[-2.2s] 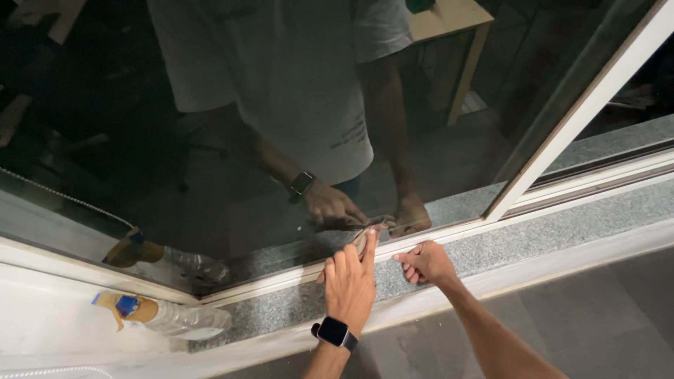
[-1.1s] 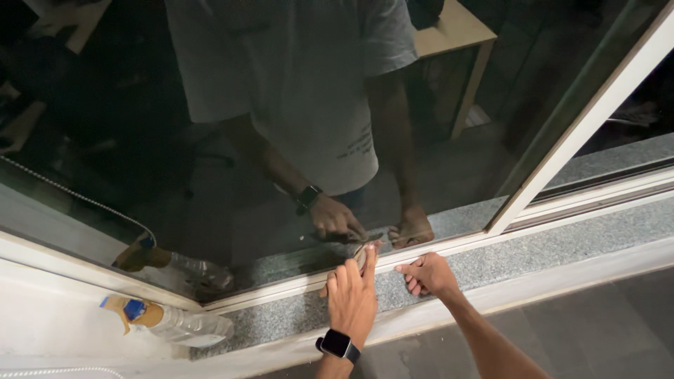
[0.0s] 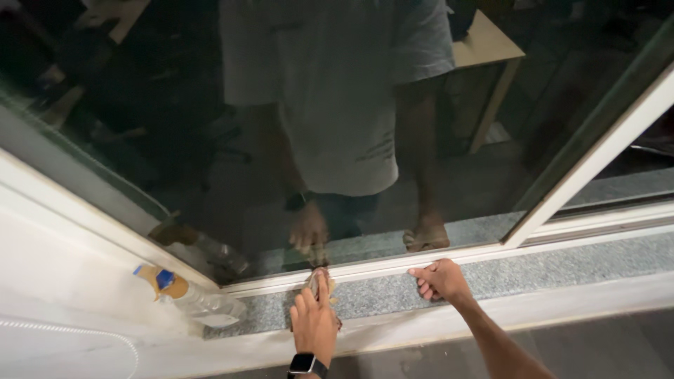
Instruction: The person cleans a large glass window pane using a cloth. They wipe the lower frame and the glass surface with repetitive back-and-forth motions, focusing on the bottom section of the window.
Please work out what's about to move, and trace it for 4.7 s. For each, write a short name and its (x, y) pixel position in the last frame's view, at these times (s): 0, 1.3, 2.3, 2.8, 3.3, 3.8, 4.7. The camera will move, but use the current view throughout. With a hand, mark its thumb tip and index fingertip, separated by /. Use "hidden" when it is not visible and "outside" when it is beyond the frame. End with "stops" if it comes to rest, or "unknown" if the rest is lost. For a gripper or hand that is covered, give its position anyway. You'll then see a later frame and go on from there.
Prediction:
patterned cleaning cloth: (320, 286) (367, 265) (382, 263) stops
left hand: (328, 311)/(317, 270) (368, 292)/(370, 251) (379, 286)/(370, 249) (375, 287)/(368, 247) (378, 290)/(368, 248) (376, 288)/(367, 249) (378, 296)/(366, 251)

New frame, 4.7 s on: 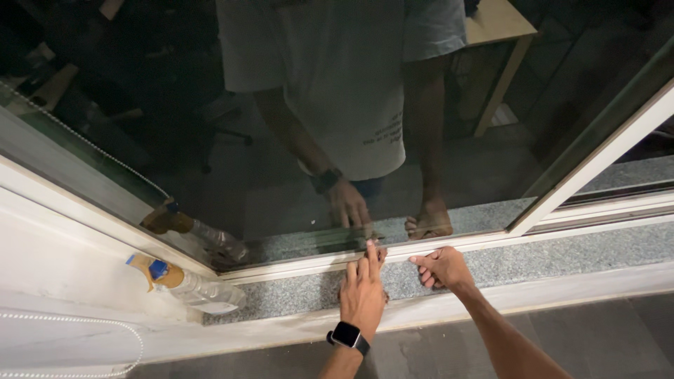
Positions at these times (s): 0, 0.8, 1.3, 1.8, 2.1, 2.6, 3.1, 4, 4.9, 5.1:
patterned cleaning cloth: (380, 257) (379, 260) (379, 258) (379, 259) (379, 259) (380, 259) (379, 259) (378, 286) (381, 278) (384, 275)
left hand: (379, 287)/(367, 242) (374, 285)/(367, 241) (376, 285)/(367, 240) (374, 283)/(366, 241) (372, 285)/(367, 241) (375, 284)/(367, 240) (373, 285)/(366, 240) (365, 245)/(370, 256) (366, 241)/(368, 249) (367, 240)/(369, 249)

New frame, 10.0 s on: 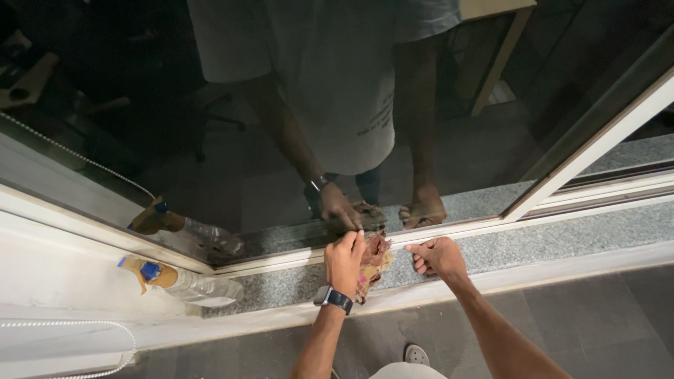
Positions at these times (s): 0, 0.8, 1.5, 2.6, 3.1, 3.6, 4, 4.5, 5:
patterned cleaning cloth: (373, 265) (374, 264) (375, 263) (396, 252) stops
left hand: (362, 232)/(359, 242) (363, 233)/(358, 243) (364, 233)/(358, 244) (383, 223)/(378, 234) stops

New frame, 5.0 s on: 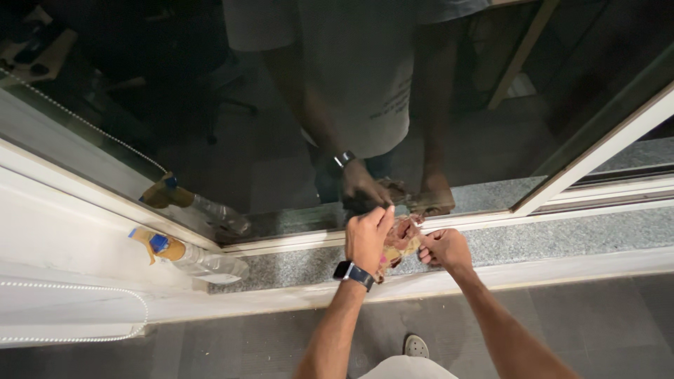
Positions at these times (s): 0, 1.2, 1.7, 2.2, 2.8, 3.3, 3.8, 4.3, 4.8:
patterned cleaning cloth: (400, 242) (389, 239) (389, 239) (395, 249) (397, 243) (398, 242) (400, 241) (353, 289) (349, 245)
left hand: (393, 209)/(385, 222) (370, 201)/(361, 220) (368, 200)/(363, 218) (383, 208)/(373, 224) (390, 210)/(380, 224) (390, 208)/(380, 223) (391, 210)/(384, 220) (340, 254)/(341, 261) (338, 235)/(337, 231)

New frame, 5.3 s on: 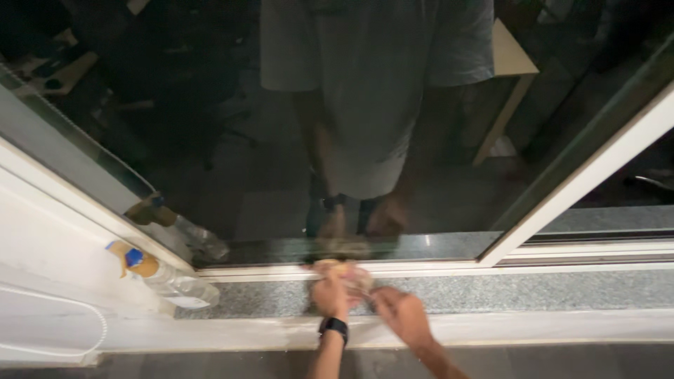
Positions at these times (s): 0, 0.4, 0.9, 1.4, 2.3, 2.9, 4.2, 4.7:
patterned cleaning cloth: (343, 278) (351, 270) (468, 261) (452, 271) (459, 264) (475, 267) (443, 266) (509, 263)
white-framed sliding glass window pane: (326, 132) (326, 132) (326, 132) (326, 132) (326, 132) (344, 142) (366, 135) (403, 132)
left hand: (331, 265)/(339, 281) (341, 262)/(350, 275) (464, 255)/(464, 258) (447, 261)/(453, 278) (291, 314)/(282, 311) (292, 319)/(278, 297) (297, 314)/(292, 287) (305, 317)/(288, 286)
right hand: (378, 300)/(376, 295) (410, 307)/(406, 297) (488, 305)/(491, 293) (489, 301)/(484, 291) (464, 274)/(484, 265) (477, 270)/(480, 275) (463, 280)/(455, 258) (514, 271)/(521, 269)

